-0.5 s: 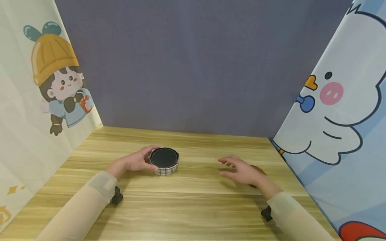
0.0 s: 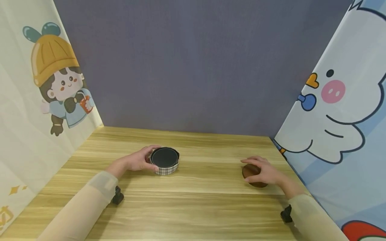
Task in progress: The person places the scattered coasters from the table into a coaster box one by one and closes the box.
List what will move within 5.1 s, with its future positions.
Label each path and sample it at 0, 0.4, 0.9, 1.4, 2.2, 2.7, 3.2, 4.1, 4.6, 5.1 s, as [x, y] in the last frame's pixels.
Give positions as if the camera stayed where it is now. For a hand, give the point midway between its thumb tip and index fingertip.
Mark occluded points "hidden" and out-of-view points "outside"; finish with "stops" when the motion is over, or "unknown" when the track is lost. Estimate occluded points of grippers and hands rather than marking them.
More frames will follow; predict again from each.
round brown coaster: [255, 175] [255, 175] [254, 174] [249, 173] [224, 166] [208, 162] [193, 158] [169, 156] [163, 156] [162, 157]
right hand: [246, 172] [256, 174] [255, 176] [250, 173] [224, 166] [208, 163] [194, 158] [170, 156] [163, 157] [162, 156]

